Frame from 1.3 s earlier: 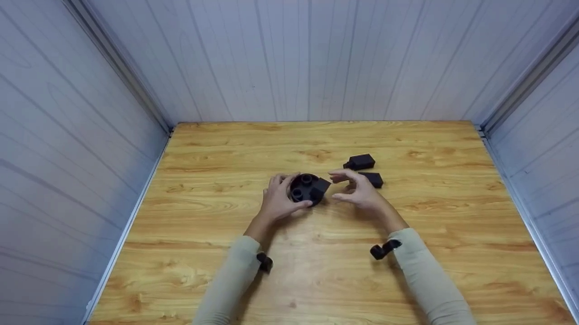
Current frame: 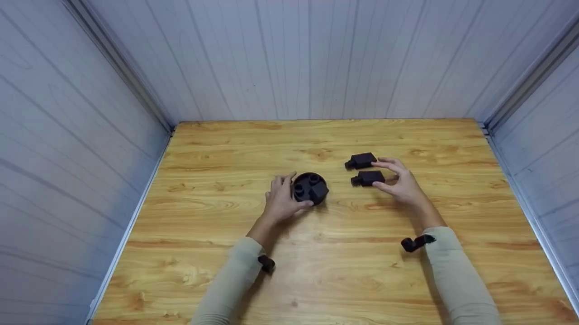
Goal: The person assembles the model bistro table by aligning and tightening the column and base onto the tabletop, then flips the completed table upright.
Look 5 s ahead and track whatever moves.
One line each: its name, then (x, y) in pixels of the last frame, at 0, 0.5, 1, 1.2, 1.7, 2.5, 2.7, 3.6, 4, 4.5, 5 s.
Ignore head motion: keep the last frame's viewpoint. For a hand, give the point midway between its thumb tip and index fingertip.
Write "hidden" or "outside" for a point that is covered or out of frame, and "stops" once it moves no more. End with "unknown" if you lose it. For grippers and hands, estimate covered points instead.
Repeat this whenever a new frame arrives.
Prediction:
black leg with threaded tip: (318, 192) (315, 194) (310, 194) (308, 192) (307, 191) (300, 183) stops
black leg with threaded tip: (369, 178) (370, 179) (369, 179) (369, 177) (369, 169) (364, 169) (361, 168) (344, 166) (340, 166) (338, 168) (330, 176)
right hand: (370, 172) (369, 176) (372, 177) (373, 175) (374, 169) (367, 168) (365, 169) (348, 166) (345, 165) (337, 163) (328, 170)

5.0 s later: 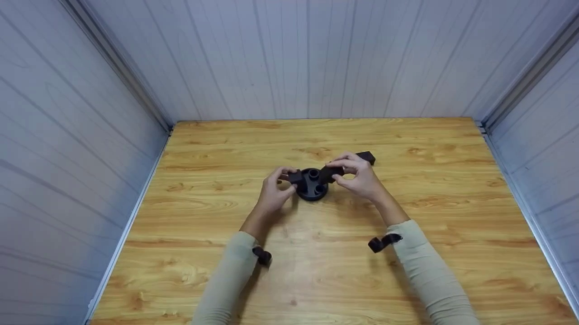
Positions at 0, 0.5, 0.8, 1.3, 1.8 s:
right hand: (326, 169) (321, 177) (319, 179) (319, 181) (315, 181)

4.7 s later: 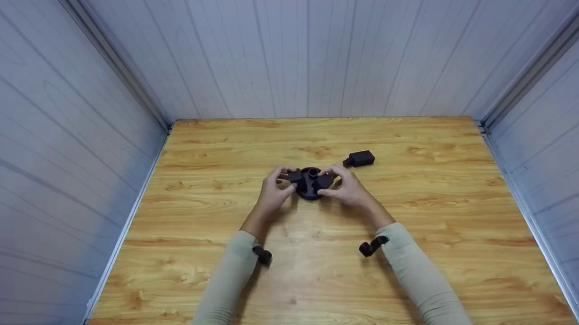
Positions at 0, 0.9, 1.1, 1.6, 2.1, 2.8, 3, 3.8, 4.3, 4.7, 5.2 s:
right hand: (316, 181) (318, 183) (314, 182) (315, 176) (313, 177) (316, 176) (317, 177) (315, 184) (316, 183) (331, 178) (346, 174)

